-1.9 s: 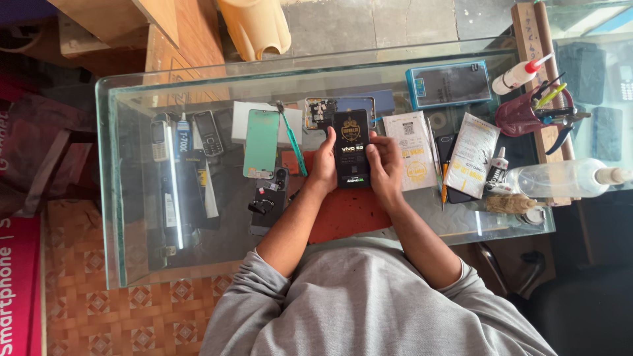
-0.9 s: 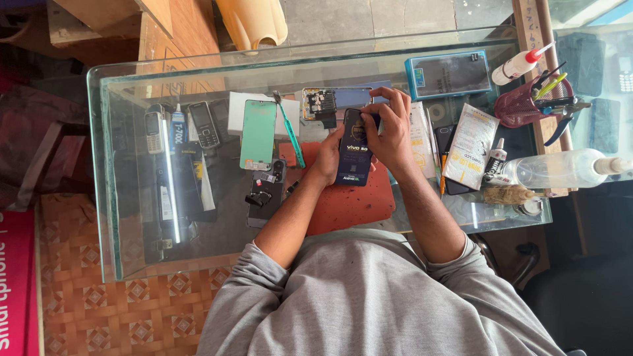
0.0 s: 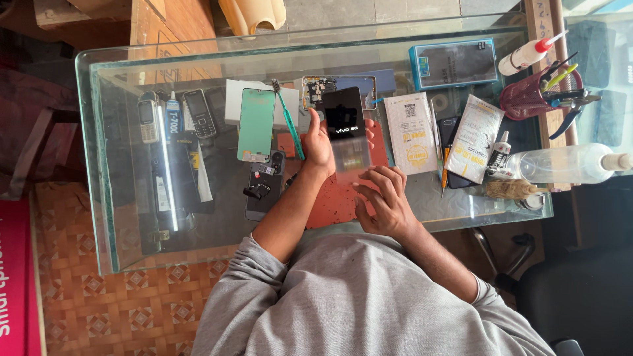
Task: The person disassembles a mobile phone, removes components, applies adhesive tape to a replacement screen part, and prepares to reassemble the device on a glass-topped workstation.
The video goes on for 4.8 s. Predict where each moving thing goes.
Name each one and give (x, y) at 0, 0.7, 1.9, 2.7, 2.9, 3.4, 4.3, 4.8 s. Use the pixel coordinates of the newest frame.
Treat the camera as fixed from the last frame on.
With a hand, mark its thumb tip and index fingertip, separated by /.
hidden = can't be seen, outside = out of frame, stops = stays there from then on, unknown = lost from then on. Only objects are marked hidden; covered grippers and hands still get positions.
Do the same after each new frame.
black smartphone with gold-printed screen film: (346, 127) (348, 129) (347, 131) (349, 132) (344, 129) (347, 122) (346, 139) (332, 131)
left hand: (309, 106)/(357, 110) (311, 111)/(346, 114) (314, 114)/(352, 112) (319, 112)/(357, 110) (315, 115)/(343, 109) (330, 107)/(354, 102) (328, 118)/(350, 114) (317, 116)/(341, 108)
right hand: (359, 197)/(356, 185) (339, 179)/(351, 141) (331, 168)/(341, 131) (336, 157)/(357, 120) (338, 151)/(369, 110) (342, 145)/(375, 106) (338, 139)/(369, 100) (332, 140)/(351, 100)

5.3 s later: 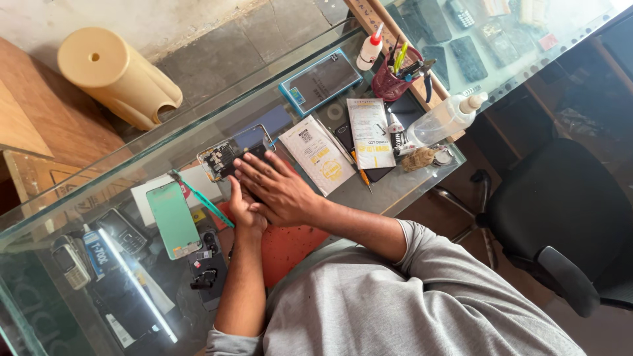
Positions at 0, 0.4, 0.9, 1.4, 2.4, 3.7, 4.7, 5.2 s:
black smartphone with gold-printed screen film: (253, 192) (253, 178) (263, 188) (263, 188) (265, 188) (264, 185) (258, 191) (262, 186)
left hand: (228, 178)/(251, 160) (226, 177)/(248, 159) (235, 182)/(255, 163) (239, 181)/(257, 163) (233, 182)/(260, 172) (184, 231)/(164, 216) unknown
right hand: (248, 208)/(238, 169) (252, 211)/(253, 166) (248, 216)/(246, 169) (245, 209)/(241, 163) (270, 183)/(265, 165) (270, 194)/(262, 185) stops

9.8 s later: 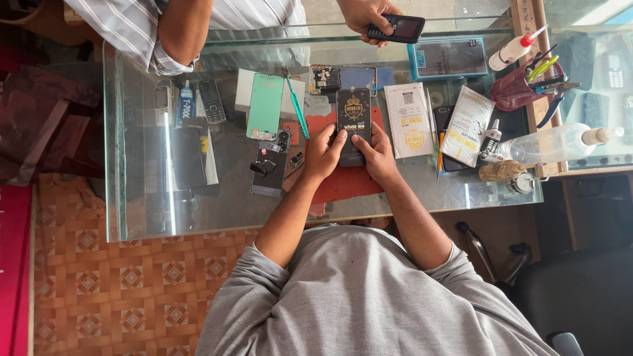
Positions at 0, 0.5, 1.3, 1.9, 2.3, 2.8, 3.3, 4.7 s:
left hand: (344, 131)/(346, 135) (336, 126)/(342, 139) (337, 130)/(346, 132) (337, 130)/(347, 131) (335, 133)/(349, 126) (336, 142)/(349, 126) (332, 135)/(341, 138) (323, 122)/(350, 122)
right hand: (354, 137)/(353, 124) (354, 135)/(353, 124) (355, 136)/(354, 125) (355, 135)/(354, 124) (355, 136)/(354, 124) (355, 137)/(354, 124) (356, 149)/(354, 124) (367, 142)/(363, 127)

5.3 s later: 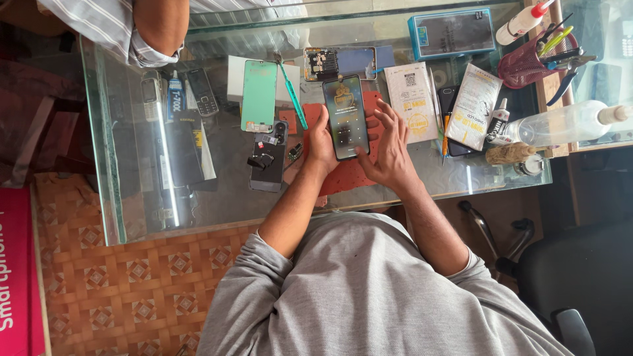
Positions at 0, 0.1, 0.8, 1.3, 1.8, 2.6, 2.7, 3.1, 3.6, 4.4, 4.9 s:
black smartphone with gold-printed screen film: (346, 118) (346, 117) (345, 118) (346, 117) (346, 117) (348, 117) (347, 117) (347, 118) (348, 119) (351, 123) (345, 138)
left hand: (319, 104)/(361, 103) (320, 104)/(360, 102) (319, 105)/(361, 103) (320, 105)/(360, 104) (320, 105)/(359, 104) (319, 104)/(360, 102) (319, 104)/(360, 103) (319, 104)/(359, 103) (322, 105)/(361, 106) (321, 104)/(357, 100) (341, 113)/(344, 118)
right hand: (364, 150)/(378, 110) (359, 152)/(377, 111) (375, 151)/(377, 109) (365, 147)/(374, 110) (360, 151)/(372, 112) (364, 149)/(377, 114) (366, 148)/(376, 114) (363, 150)/(374, 113) (362, 142)/(374, 112) (360, 136)/(364, 132) (362, 141)/(363, 141)

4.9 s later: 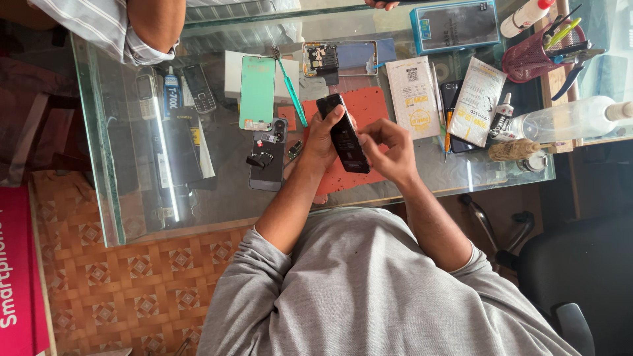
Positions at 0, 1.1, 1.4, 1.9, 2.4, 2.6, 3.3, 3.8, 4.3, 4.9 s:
black smartphone with gold-printed screen film: (343, 133) (345, 131) (353, 124) (354, 121) (347, 126) (349, 128) (343, 123) (344, 123) (340, 120) (336, 118)
left hand: (339, 108)/(342, 113) (339, 105)/(344, 111) (310, 100)/(345, 96) (321, 97)/(355, 94) (316, 100)/(355, 101) (319, 103)/(347, 101) (311, 98)/(354, 96) (313, 101)/(346, 95) (307, 99)/(349, 96) (299, 100)/(341, 91)
right hand: (361, 136)/(362, 136) (366, 129)/(360, 134) (372, 129)/(364, 130) (362, 131)/(362, 123) (368, 124)/(372, 102) (357, 122)/(355, 90) (360, 146)/(355, 119) (360, 140)/(365, 104) (352, 150)/(349, 119) (363, 166)/(359, 145)

